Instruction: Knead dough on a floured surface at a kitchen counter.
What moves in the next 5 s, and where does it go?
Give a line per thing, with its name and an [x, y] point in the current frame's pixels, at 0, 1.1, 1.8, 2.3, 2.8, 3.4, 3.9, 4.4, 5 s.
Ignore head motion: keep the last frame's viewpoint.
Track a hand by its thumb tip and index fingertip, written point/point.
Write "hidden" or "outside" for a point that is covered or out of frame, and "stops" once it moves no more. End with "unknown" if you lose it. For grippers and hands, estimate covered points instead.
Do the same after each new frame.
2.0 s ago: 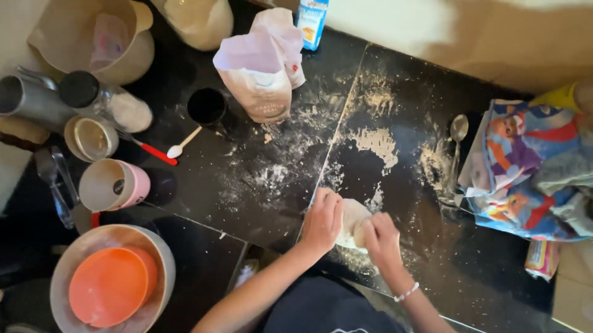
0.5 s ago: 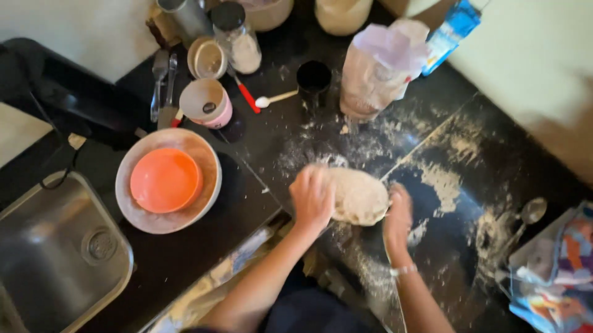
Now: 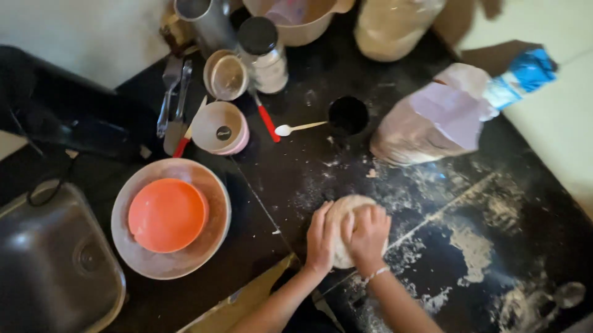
pale lump of dough: [350, 230] [373, 232] [402, 321] [456, 284] [453, 309] [461, 284] [438, 303] [458, 284] [453, 299]
left hand: [331, 219]/[332, 203] [378, 197]/[375, 196] outside/[403, 332] [487, 262]/[472, 272] [448, 315]/[429, 318] [491, 278]/[480, 269] [444, 308]/[431, 298] [480, 274]/[469, 272] [467, 291]/[457, 295]
right hand: [350, 214]/[357, 215] [393, 204]/[392, 211] outside [499, 278]/[487, 289] [456, 324]/outside [481, 280]/[480, 282] [453, 313]/[444, 317] [486, 277]/[477, 286] [483, 293]/[470, 303]

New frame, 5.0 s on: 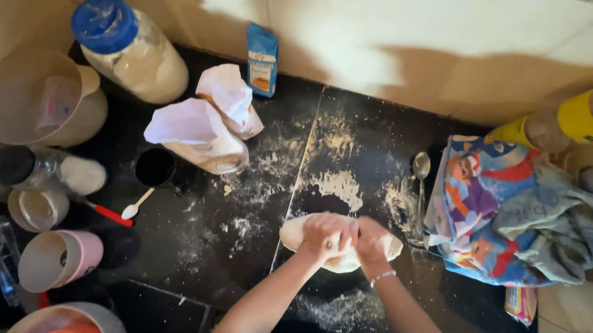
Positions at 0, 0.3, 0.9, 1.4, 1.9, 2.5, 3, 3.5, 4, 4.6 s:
pale lump of dough: [340, 244] [339, 225] [336, 274] [337, 241] [326, 261] [335, 229] [328, 254] [335, 231] [318, 255] [341, 227]
left hand: [343, 230]/[337, 240] [349, 183]/[339, 197] [333, 236]/[332, 248] [358, 165]/[348, 170] [337, 232]/[331, 250] [367, 162]/[355, 173] [341, 235]/[335, 246] [369, 159]/[355, 170] [334, 251]/[323, 254] [376, 167]/[362, 175]
right hand: [356, 222]/[357, 235] [360, 203]/[362, 229] [313, 295]/[349, 269] [318, 284]/[352, 262] [318, 289]/[344, 270] [321, 279]/[347, 264] [321, 289]/[346, 270] [321, 276]/[346, 263] [321, 288]/[345, 274] [324, 278]/[348, 267]

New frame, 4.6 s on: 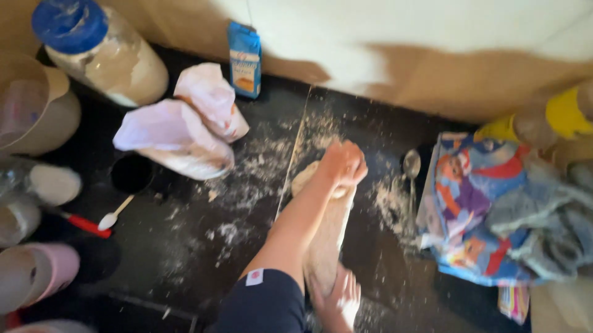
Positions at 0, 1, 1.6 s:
pale lump of dough: [327, 225] [330, 223] [322, 236]
left hand: [362, 163]/[348, 171] [349, 156]/[331, 157] [317, 227]/[305, 221]
right hand: [311, 277]/[336, 265] [314, 278]/[337, 263] [346, 249]/[354, 244]

